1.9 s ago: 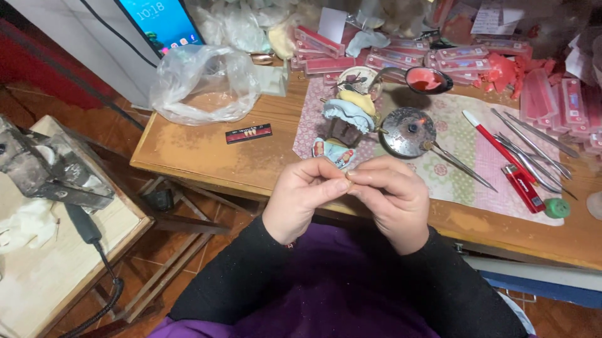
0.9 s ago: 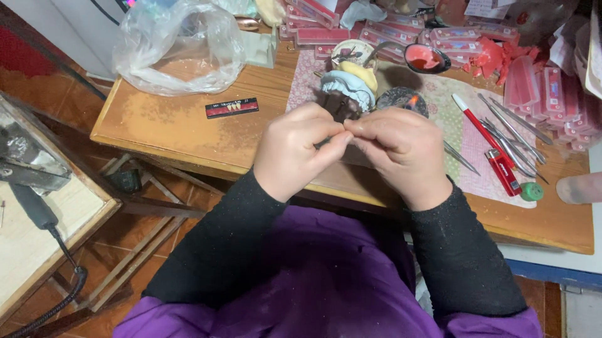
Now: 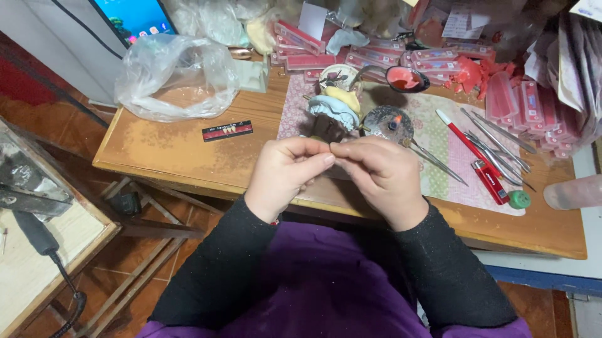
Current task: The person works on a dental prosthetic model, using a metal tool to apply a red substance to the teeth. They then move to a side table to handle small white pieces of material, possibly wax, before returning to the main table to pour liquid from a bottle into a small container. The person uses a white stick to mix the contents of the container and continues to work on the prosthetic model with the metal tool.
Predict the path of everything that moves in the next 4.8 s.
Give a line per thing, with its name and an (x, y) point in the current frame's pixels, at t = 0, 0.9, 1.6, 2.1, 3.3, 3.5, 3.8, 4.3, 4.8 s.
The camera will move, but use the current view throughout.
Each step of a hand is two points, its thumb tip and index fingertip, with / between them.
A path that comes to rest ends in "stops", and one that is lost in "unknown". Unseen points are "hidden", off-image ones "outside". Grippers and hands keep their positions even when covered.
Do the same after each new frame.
blue and yellow dental model on brass articulator: (333, 116) (320, 124) stops
left hand: (330, 157)/(333, 153) (314, 176)/(310, 121) (316, 175)/(307, 119) stops
right hand: (339, 157)/(339, 147) (337, 153)/(337, 144) (335, 153)/(332, 150) (335, 151)/(328, 149) (335, 148)/(327, 145) (335, 148)/(327, 146) (334, 148)/(327, 146) (332, 149)/(327, 149) (333, 150)/(325, 143)

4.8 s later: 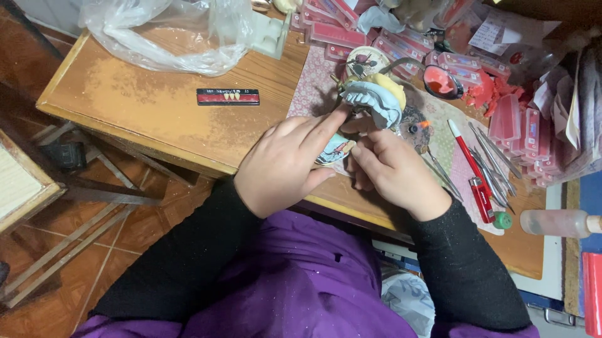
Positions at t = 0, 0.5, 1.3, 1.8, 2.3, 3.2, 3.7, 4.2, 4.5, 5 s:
blue and yellow dental model on brass articulator: (361, 115) (361, 114) (361, 115) (362, 115) (361, 116) (362, 116) (357, 117) (352, 123) stops
left hand: (333, 174)/(340, 109) (332, 173)/(340, 108) (332, 173)/(339, 110) (332, 174)/(340, 109) (332, 175)/(341, 108) (332, 175)/(341, 112) (333, 169)/(348, 129) (339, 170)/(363, 139) (339, 170)/(357, 144) (339, 170)/(355, 145)
right hand: (354, 149)/(344, 137) (353, 145)/(344, 142) (350, 146)/(345, 153) (350, 147)/(340, 145) (351, 146)/(342, 146) (351, 150)/(344, 151) (354, 150)/(349, 139) (357, 152)/(352, 145) stops

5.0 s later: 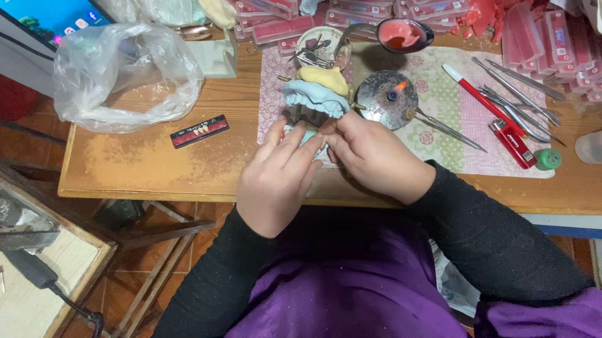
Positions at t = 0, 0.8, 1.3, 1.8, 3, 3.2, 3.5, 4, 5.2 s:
blue and yellow dental model on brass articulator: (312, 112) (313, 113) (315, 114) (332, 114) (329, 150) (331, 151) (330, 153) (333, 155) (325, 180)
small artificial tooth: (324, 142) (321, 144) (324, 144) (340, 147) hidden hidden hidden hidden hidden
left hand: (316, 162)/(317, 135) (322, 163)/(315, 132) (323, 167)/(304, 125) (356, 103)/(344, 61) (305, 165)/(295, 124) (304, 165)/(295, 125) (305, 167)/(298, 126) (317, 192)/(302, 122) (329, 210)/(312, 156)
right hand: (329, 139)/(326, 135) (328, 141)/(321, 142) (330, 144)/(326, 136) (315, 175)/(341, 138) (320, 199)/(355, 148) (322, 202)/(356, 151) (319, 206)/(356, 154) (320, 208)/(357, 152) (363, 204)/(328, 178)

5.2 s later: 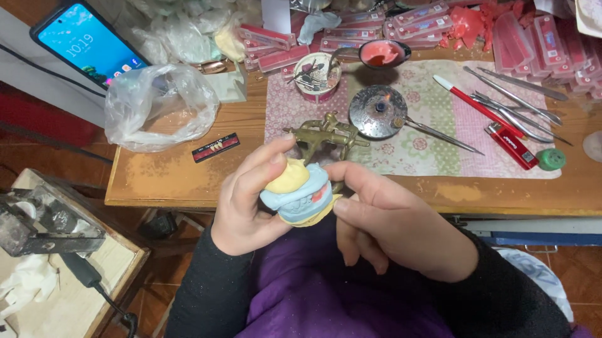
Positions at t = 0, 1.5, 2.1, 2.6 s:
blue and yellow dental model on brass articulator: (305, 180) (287, 183) (271, 190) (268, 189)
left hand: (314, 208)/(283, 157) (305, 218)/(255, 157) (289, 223)/(233, 163) (279, 224)/(215, 169)
right hand: (339, 200)/(313, 180) (320, 231)/(300, 182) (314, 256)/(293, 196) (308, 248)/(294, 180)

